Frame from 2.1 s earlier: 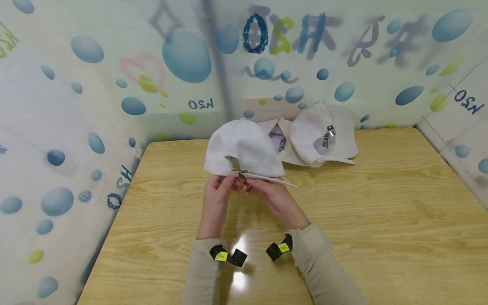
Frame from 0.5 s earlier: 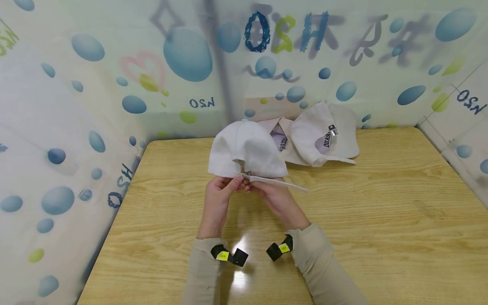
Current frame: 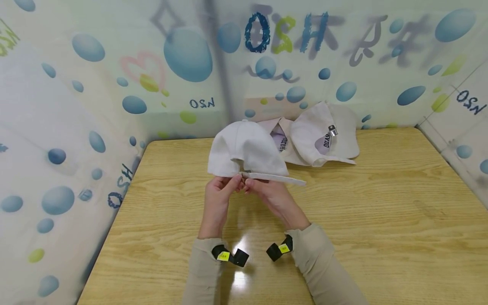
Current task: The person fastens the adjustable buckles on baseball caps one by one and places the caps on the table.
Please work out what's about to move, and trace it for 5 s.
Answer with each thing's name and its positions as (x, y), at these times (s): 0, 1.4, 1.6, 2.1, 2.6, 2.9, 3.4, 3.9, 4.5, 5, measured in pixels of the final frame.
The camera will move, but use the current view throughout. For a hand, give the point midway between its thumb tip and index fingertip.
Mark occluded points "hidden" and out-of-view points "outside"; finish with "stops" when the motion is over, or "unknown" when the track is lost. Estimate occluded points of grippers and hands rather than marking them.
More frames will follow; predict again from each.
light gray baseball cap: (247, 150) (247, 150) (247, 150) (243, 153) (232, 166) (231, 177) (225, 187) (209, 193) (189, 200) (180, 201)
left hand: (236, 177) (234, 177) (225, 173) (213, 170) (198, 177) (199, 186) (195, 191) (176, 190) (156, 200) unknown
right hand: (242, 179) (247, 176) (251, 168) (269, 153) (253, 166) (249, 172) (244, 176) (230, 180) (208, 184) (199, 187)

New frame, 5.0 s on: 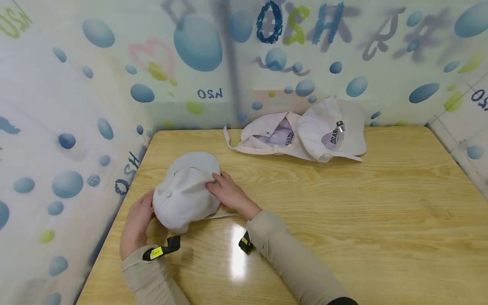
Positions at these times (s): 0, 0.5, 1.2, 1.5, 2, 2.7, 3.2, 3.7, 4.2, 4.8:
white baseball cap with black lettering: (331, 130) (331, 130) (331, 130) (331, 130) (331, 130) (331, 130) (333, 129) (331, 134) (315, 145) (303, 155)
right hand: (206, 178) (209, 177) (243, 175) (264, 166) (280, 162) (312, 160) (319, 155) (310, 159) (285, 160) (265, 178)

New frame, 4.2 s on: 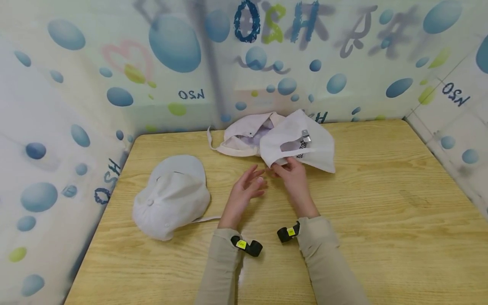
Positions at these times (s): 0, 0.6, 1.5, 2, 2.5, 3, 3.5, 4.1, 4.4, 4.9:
white baseball cap with black lettering: (297, 142) (286, 154) (291, 164) (291, 165) (297, 165) (297, 143) (277, 146) (268, 149) (264, 144) (263, 143)
left hand: (254, 172) (253, 173) (256, 180) (262, 182) (263, 180) (255, 167) (238, 166) (230, 165) (225, 162) (245, 181)
right hand: (269, 159) (249, 178) (295, 150) (288, 151) (304, 144) (327, 138) (303, 152) (293, 162) (291, 163) (288, 156)

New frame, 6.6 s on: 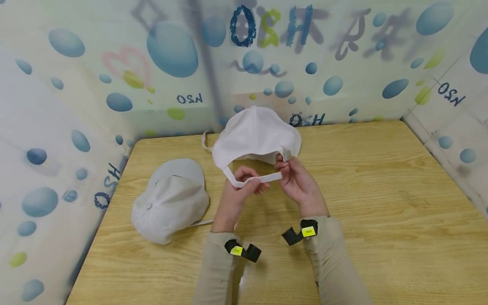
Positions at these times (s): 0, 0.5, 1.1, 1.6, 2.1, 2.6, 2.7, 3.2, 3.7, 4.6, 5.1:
white baseball cap with black lettering: (256, 138) (254, 137) (253, 137) (253, 138) (253, 137) (252, 140) (252, 143) (250, 155) stops
left hand: (254, 179) (243, 173) (242, 171) (250, 172) (249, 171) (249, 174) (249, 177) (252, 188) stops
right hand: (281, 155) (275, 159) (271, 159) (270, 159) (269, 160) (267, 165) (266, 167) (266, 177) (265, 179) stops

